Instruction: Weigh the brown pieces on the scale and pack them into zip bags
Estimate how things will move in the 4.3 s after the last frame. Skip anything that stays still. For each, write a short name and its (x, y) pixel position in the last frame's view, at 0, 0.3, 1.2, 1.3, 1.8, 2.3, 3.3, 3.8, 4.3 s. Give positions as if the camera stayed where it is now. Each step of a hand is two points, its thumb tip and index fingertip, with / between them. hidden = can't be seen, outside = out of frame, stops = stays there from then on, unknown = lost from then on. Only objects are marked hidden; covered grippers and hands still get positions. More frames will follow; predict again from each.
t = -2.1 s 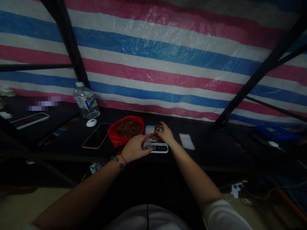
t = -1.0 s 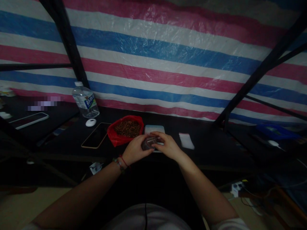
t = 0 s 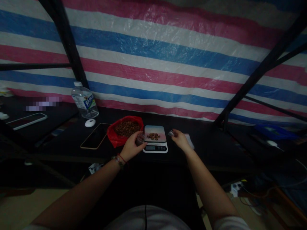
right hand: (172, 136)/(171, 130) (173, 137)/(173, 131) (156, 137)/(154, 135) (157, 136)/(155, 135) (158, 133)/(155, 132) (147, 140)/(143, 137) (170, 133)/(171, 132) (158, 132)/(157, 129) (150, 134)/(152, 133)

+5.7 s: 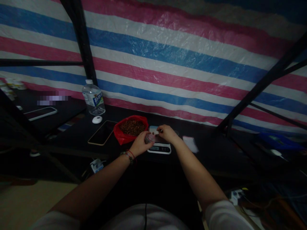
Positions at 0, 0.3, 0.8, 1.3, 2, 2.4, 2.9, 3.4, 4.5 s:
small clear zip bag: (150, 138) (149, 138) (148, 136) (144, 134) (144, 134) (144, 135) (146, 137) (152, 145) (159, 145)
left hand: (153, 142)/(152, 134) (153, 142)/(152, 134) (152, 140)/(150, 133) (149, 135)/(144, 131) (149, 136)/(145, 131) (149, 136)/(145, 131) (151, 139)/(148, 133) (155, 149)/(156, 141) (162, 154)/(162, 153)
right hand: (160, 133)/(157, 131) (153, 133)/(150, 130) (153, 132)/(149, 131) (150, 138)/(150, 131) (155, 133)/(153, 133) (156, 140)/(154, 138) (156, 134)/(154, 133) (152, 146)/(150, 144) (166, 141)/(165, 141)

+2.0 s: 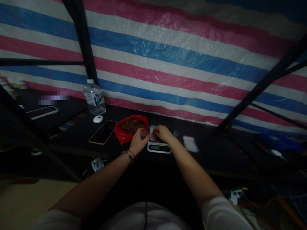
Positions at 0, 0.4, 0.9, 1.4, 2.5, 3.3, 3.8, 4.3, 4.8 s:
small clear zip bag: (144, 134) (144, 134) (146, 136) (153, 145) (160, 145) (163, 145) (162, 145) (161, 147) (159, 151)
portion of brown pieces: hidden hidden hidden hidden (161, 146) (164, 148) (163, 147) (161, 149) (160, 153)
left hand: (150, 135)/(146, 131) (149, 135)/(146, 131) (151, 139)/(149, 132) (156, 148)/(157, 141) (162, 153)/(162, 152) (157, 141)/(156, 140) (156, 140)/(154, 141) (157, 143)/(156, 142) (158, 144)/(158, 144)
right hand: (155, 132)/(153, 133) (157, 139)/(155, 137) (156, 134)/(154, 133) (153, 145)/(150, 144) (167, 140)/(166, 141) (167, 141)/(167, 141) (166, 140)/(167, 140) (163, 143)/(163, 142) (161, 145)/(160, 145)

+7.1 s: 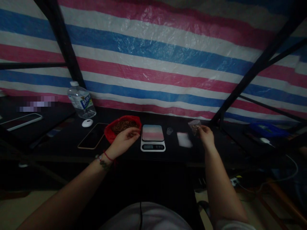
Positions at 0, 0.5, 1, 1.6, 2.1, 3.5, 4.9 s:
small clear zip bag: (195, 127) (183, 133) (193, 137) stops
portion of brown pieces: (195, 130) (184, 137) (195, 139) stops
left hand: (139, 136)/(140, 132) (140, 137)/(141, 134) (124, 130)/(125, 130) (134, 135)/(130, 128) (132, 130)/(130, 129) (123, 139)/(120, 141) (129, 130)/(129, 129)
right hand: (198, 128)/(198, 127) (185, 133)/(186, 132) (195, 136)/(200, 135) (172, 132)/(175, 125) (168, 133)/(170, 126) (166, 133)/(166, 128) (166, 131)/(168, 121)

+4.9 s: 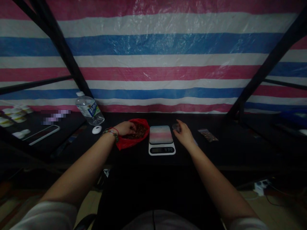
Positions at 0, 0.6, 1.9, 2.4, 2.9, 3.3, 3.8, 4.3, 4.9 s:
small clear plastic cup: (176, 128) (155, 129) (146, 127) (145, 127) (162, 122) (165, 129) (162, 130) (163, 129) (165, 126)
left hand: (136, 133)/(137, 132) (151, 128)/(153, 126) (148, 128)/(149, 125) (146, 121)/(147, 121) (143, 138)/(146, 132) (142, 134)/(145, 134) (158, 128)/(160, 127) (164, 129)/(164, 127) (150, 126)/(148, 127)
right hand: (175, 131)/(177, 120) (153, 133)/(153, 127) (141, 132)/(142, 126) (139, 130)/(141, 123) (160, 126)/(161, 118) (163, 131)/(163, 122) (159, 133)/(160, 125) (160, 132)/(161, 124) (163, 128)/(163, 122)

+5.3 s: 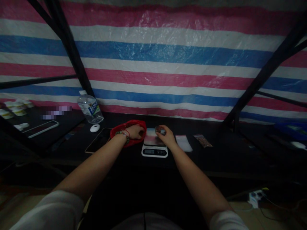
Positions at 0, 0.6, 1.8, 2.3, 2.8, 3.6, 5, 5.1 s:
left hand: (140, 138)/(145, 134) (141, 133)/(143, 132) (156, 127)/(159, 125) (139, 138)/(142, 135) unknown

